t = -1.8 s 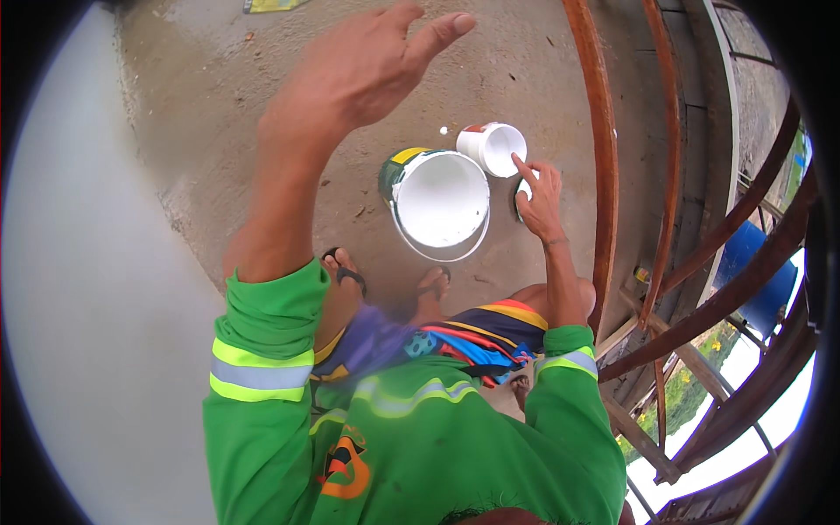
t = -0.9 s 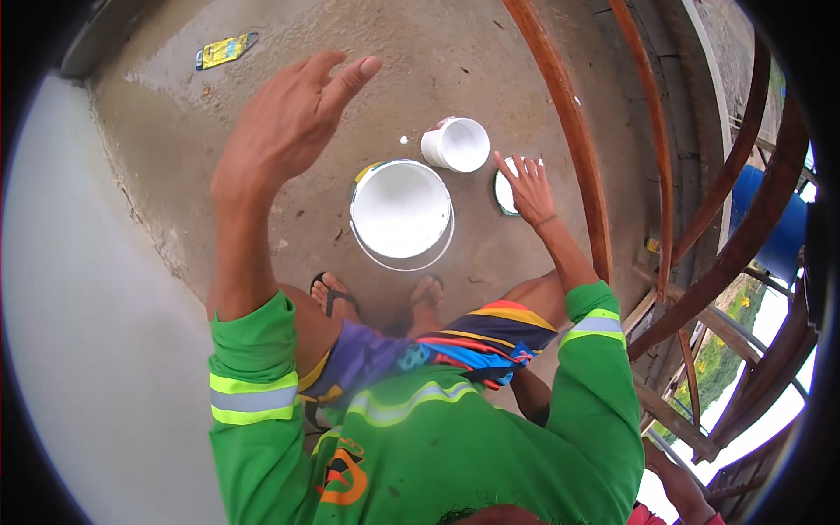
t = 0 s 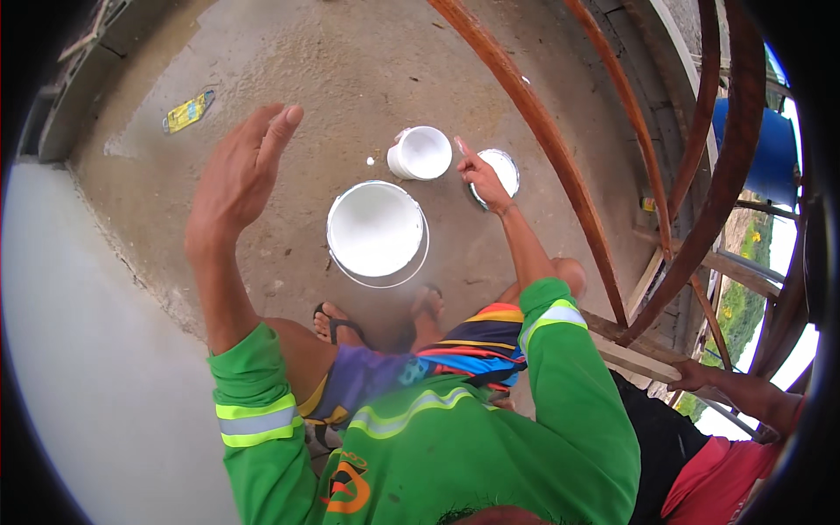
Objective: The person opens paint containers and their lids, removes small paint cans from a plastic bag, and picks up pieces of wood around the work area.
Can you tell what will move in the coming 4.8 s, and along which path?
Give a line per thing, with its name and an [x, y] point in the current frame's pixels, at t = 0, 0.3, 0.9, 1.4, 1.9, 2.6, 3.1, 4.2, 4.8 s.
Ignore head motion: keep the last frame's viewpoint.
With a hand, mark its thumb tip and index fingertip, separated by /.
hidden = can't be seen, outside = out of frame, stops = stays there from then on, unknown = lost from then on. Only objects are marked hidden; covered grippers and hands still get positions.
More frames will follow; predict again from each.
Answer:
left hand: [294, 109]/[274, 114] [294, 119]/[273, 118] [293, 111]/[271, 115] [275, 110]/[265, 116] [327, 111]/[325, 93] unknown
right hand: [468, 177]/[458, 143] [466, 179]/[444, 149] [468, 184]/[454, 151] [635, 196]/[593, 143] [728, 168]/[765, 167] [696, 142]/[743, 149] [687, 122]/[744, 141] [697, 140]/[721, 138] [683, 148]/[718, 151]

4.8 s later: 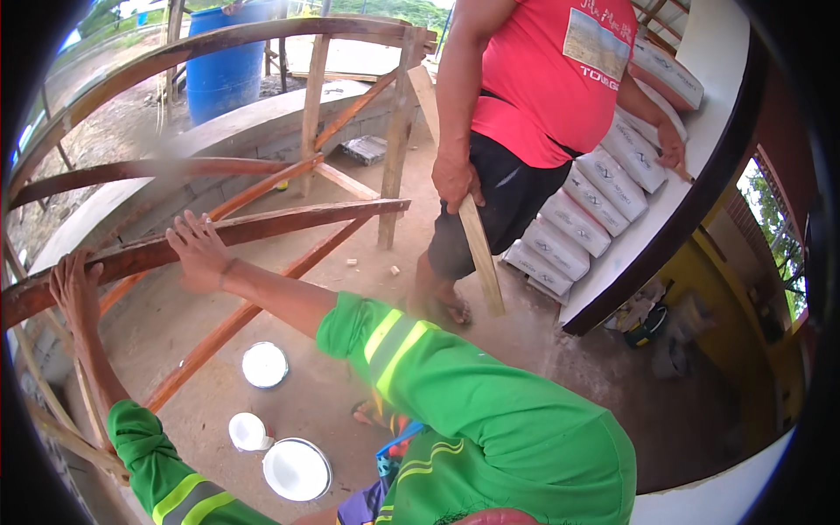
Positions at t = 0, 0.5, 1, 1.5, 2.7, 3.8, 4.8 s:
white round outer lid: hidden hidden hidden hidden [71, 141] [110, 57] [169, 415]
translucent round inner lid: hidden hidden hidden hidden [72, 137] [112, 54] [238, 376]
left hand: [90, 270]/[83, 252] [98, 264]/[88, 246] [104, 262]/[92, 247] [102, 264]/[91, 251] [92, 313]/[85, 298] [97, 91]/[128, 29] [180, 444]/[150, 357]
right hand: [182, 274]/[173, 230] [186, 270]/[179, 224] [200, 274]/[190, 224] [230, 256]/[200, 220] [165, 252]/[174, 243] [350, 316]/[367, 319] [248, 377]/[267, 369]

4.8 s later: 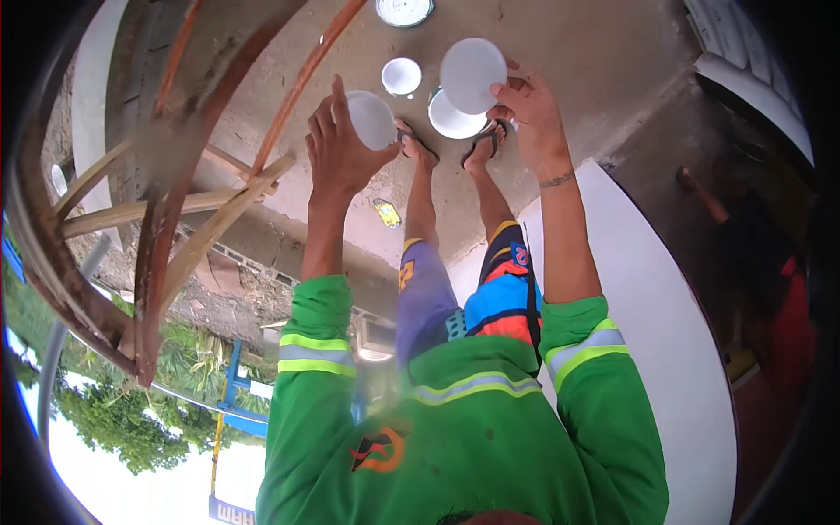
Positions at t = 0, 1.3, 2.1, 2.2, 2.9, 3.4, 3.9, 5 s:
small white paint container: [402, 76] [402, 76] [402, 76] [402, 76] [402, 76] [400, 89] [393, 84] [659, 165]
white round outer lid: [369, 121] [373, 159] [373, 99] [374, 89] [389, 87] [396, 83] [392, 79] [690, 185]
translucent round inner lid: [472, 75] [387, 89] [388, 87] [390, 85] [405, 76] hidden hidden hidden
left hand: [398, 148]/[340, 81] [392, 153]/[355, 149] [395, 102]/[351, 90] [393, 89]/[352, 78] [376, 73]/[388, 68] [390, 79]/[372, 72] [385, 84]/[369, 83] [633, 119]/[615, 100]
right hand: [497, 83]/[500, 64] [396, 91]/[396, 85] [396, 95]/[395, 90] [395, 92]/[394, 86] [404, 83]/[401, 61] [411, 69]/[414, 52] [408, 69]/[412, 59] [677, 195]/[686, 173]

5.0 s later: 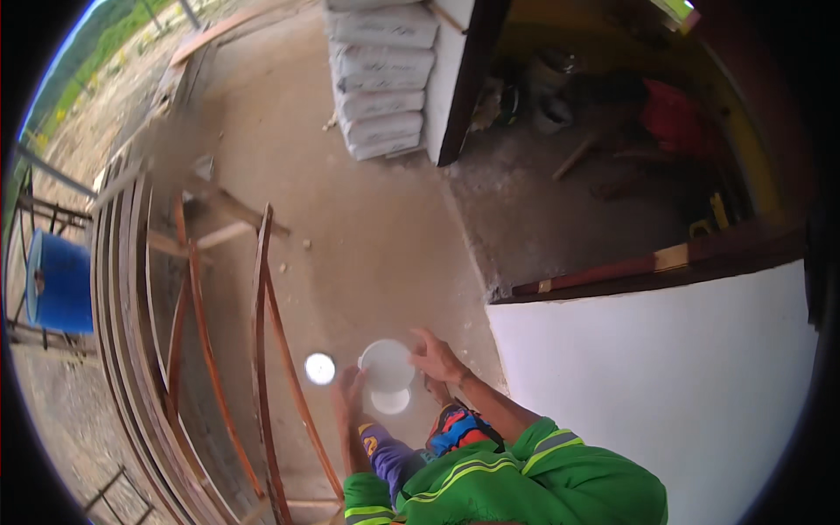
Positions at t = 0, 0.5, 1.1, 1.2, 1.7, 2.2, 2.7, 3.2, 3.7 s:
small white paint container: [387, 367] [388, 238] [524, 142] [543, 141] [580, 67] [539, 7] outside outside outside
white round outer lid: [387, 365] [390, 226] [531, 124] [551, 124] [587, 57] [545, 0] outside outside outside
left hand: [363, 371]/[359, 368] [361, 239]/[361, 237] [518, 129]/[508, 129] [529, 130]/[519, 127] [569, 56]/[559, 55] outside/[531, 2] outside outside [565, 23]/[568, 32]
right hand: [409, 360]/[414, 331] [424, 242]/[436, 217] [543, 157]/[558, 163] [552, 156]/[564, 162] [610, 81]/[610, 86] [593, 197]/[598, 205] [611, 172]/[610, 174] [606, 28]/[586, 22] [614, 18]/[591, 3]

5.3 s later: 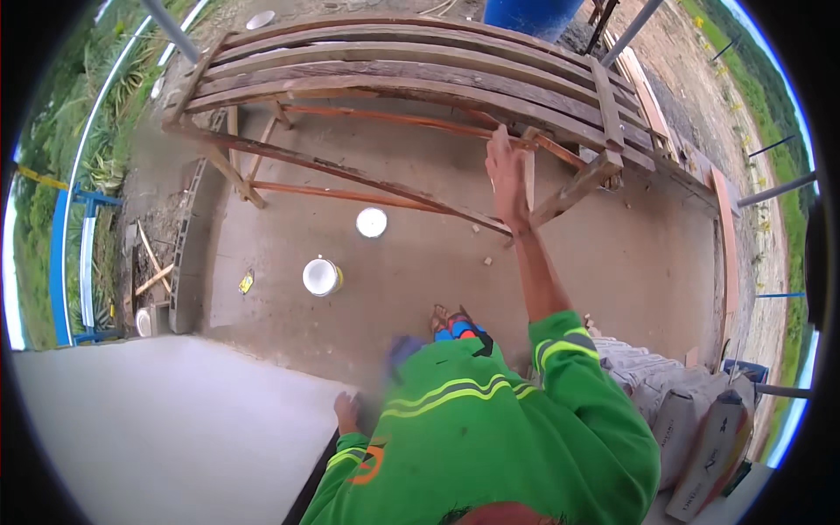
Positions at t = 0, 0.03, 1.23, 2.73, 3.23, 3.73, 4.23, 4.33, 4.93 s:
left hand: [347, 389]/[349, 386] [352, 389]/[353, 386] [484, 154]/[495, 172] [607, 391]/[598, 393] [522, 471]/[500, 468] [519, 449]/[522, 443] [585, 417]/[565, 418] [602, 383]/[577, 403] [671, 318]/[671, 318]
right hand: [538, 163]/[510, 137] [524, 140]/[505, 119] [523, 118]/[553, 106] [630, 401]/[624, 409] [488, 468]/[491, 462] [523, 467]/[532, 452] [590, 428]/[593, 416] [611, 393]/[612, 383] [677, 315]/[671, 302]

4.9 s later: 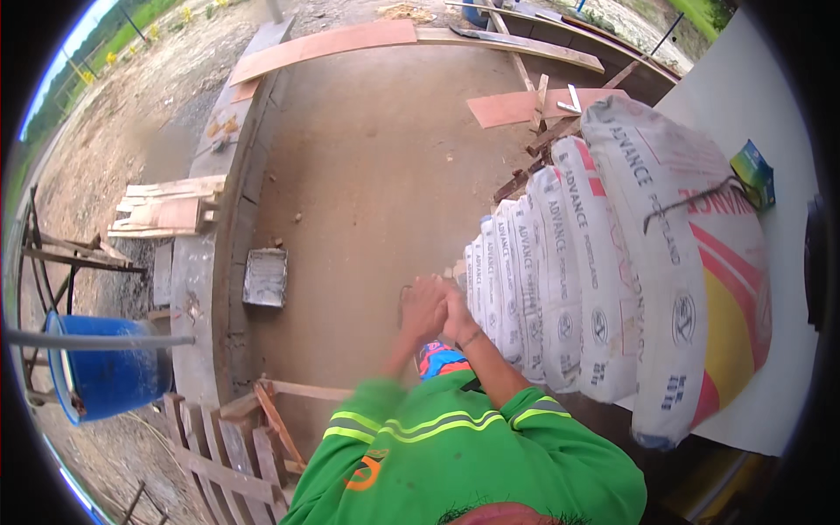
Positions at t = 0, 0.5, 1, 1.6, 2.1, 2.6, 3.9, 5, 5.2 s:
clear plastic bag of small paint cans: hidden hidden hidden [514, 5] [514, 5] [514, 4] outside [393, 58] [359, 80]
left hand: [446, 301]/[444, 283] [356, 139]/[370, 146] [467, 37]/[478, 37] [485, 9]/[494, 17] outside/[503, 0] [514, 3]/[509, 2] outside [397, 57]/[399, 58] [362, 71]/[365, 77]
right hand: [440, 281]/[419, 284] [381, 113]/[370, 120] [493, 47]/[477, 47] [493, 13]/[485, 14] [537, 58]/[533, 63] [551, 100]/[551, 104] [504, 0]/[508, 4] [384, 41]/[380, 46] [352, 80]/[354, 81]

